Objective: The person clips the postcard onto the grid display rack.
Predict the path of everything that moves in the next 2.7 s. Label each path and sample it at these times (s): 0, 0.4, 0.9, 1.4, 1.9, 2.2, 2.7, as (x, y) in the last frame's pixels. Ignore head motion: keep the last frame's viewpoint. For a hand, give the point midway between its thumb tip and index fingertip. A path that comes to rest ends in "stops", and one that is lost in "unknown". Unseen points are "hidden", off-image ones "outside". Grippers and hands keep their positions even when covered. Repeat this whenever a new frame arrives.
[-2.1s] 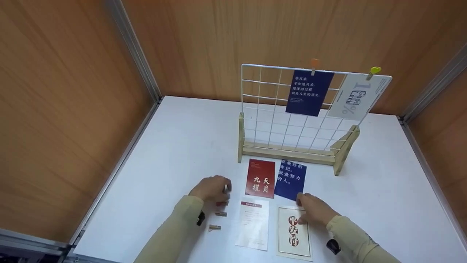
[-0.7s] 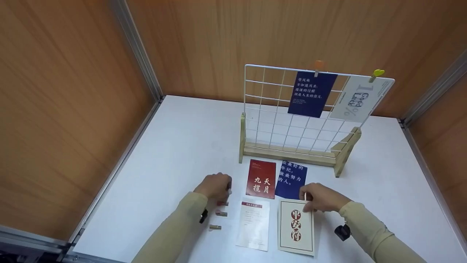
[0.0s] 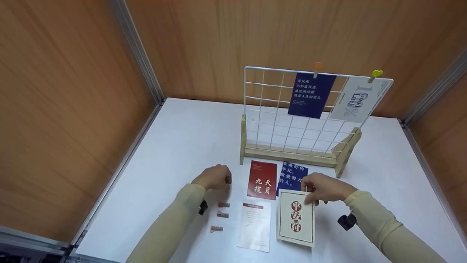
cream postcard with red seal characters: (296, 217) (290, 198) (282, 180) (276, 162) (272, 153) (270, 142) (267, 129)
clothespin with pale blue heart: (229, 186) (230, 183) (231, 175) (235, 163) (237, 156) (236, 157) (231, 158)
left hand: (226, 187) (230, 181) (230, 174) (234, 162) (235, 156) (235, 157) (230, 159)
right hand: (301, 198) (298, 182) (292, 165) (284, 150) (281, 140) (279, 130) (276, 118)

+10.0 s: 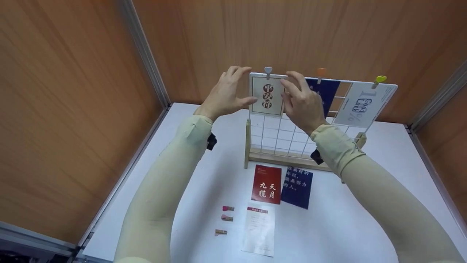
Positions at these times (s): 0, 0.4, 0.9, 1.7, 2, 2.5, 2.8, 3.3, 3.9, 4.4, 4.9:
navy postcard with large white text: (297, 187) (297, 187) (297, 187) (297, 187) (297, 187) (297, 187) (295, 187) (297, 187) (299, 188) (302, 187) (312, 180)
clothespin with hot pink heart: (228, 208) (228, 208) (228, 208) (228, 208) (228, 208) (228, 208) (228, 208) (229, 202) (229, 194) (227, 192) (231, 192)
left hand: (250, 85) (240, 98) (236, 131) (231, 177) (227, 184) (226, 201) (224, 206) (224, 204) (225, 195) (227, 192) (229, 191)
right hand: (278, 88) (283, 98) (290, 124) (299, 168) (298, 175) (299, 181) (300, 181) (302, 180) (305, 177) (309, 174) (319, 167)

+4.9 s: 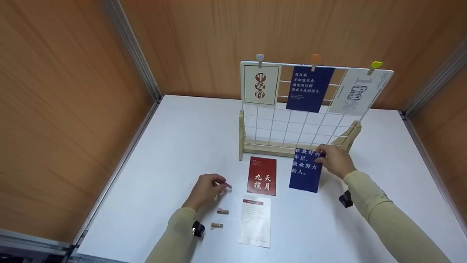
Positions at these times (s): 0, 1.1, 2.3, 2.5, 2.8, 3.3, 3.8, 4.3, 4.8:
navy postcard with large white text: (306, 170) (325, 145) (329, 139) (329, 139) (329, 140) (330, 140) (330, 140) (332, 141) (334, 143)
clothespin with hot pink heart: (225, 185) (227, 185) (243, 171) (255, 161) (272, 148) (299, 133) (320, 128) hidden hidden
left hand: (223, 184) (224, 186) (240, 172) (251, 163) (270, 148) (296, 134) (315, 127) (329, 124) (334, 122)
right hand: (314, 157) (338, 140) (341, 127) stops

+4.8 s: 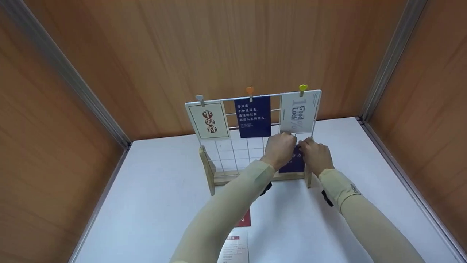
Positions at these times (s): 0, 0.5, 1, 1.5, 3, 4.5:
left hand: (289, 142) (291, 142) (291, 145) (285, 151) (213, 187) (195, 255)
right hand: (297, 146) (297, 145) (298, 146) (298, 146) (269, 175) (234, 236)

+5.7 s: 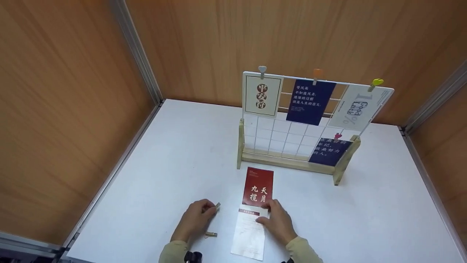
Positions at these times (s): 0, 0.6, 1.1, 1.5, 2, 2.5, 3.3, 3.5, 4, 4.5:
white postcard with red header: (250, 233) (250, 232) (254, 229) (260, 224) (272, 216) (285, 200) (296, 159) (297, 151) (294, 145) (293, 145)
clothespin with light pink heart: (217, 207) (220, 201) (223, 198) (223, 198) (231, 191) (241, 180) (242, 179) (244, 181) (245, 182) (253, 179)
left hand: (214, 209) (219, 199) (222, 196) (222, 197) (226, 191) (238, 182) (239, 181) (240, 182) (242, 183) (250, 181)
right hand: (256, 212) (255, 213) (258, 210) (261, 206) (273, 200) (287, 186) (301, 152) (301, 145) (301, 138) (301, 135)

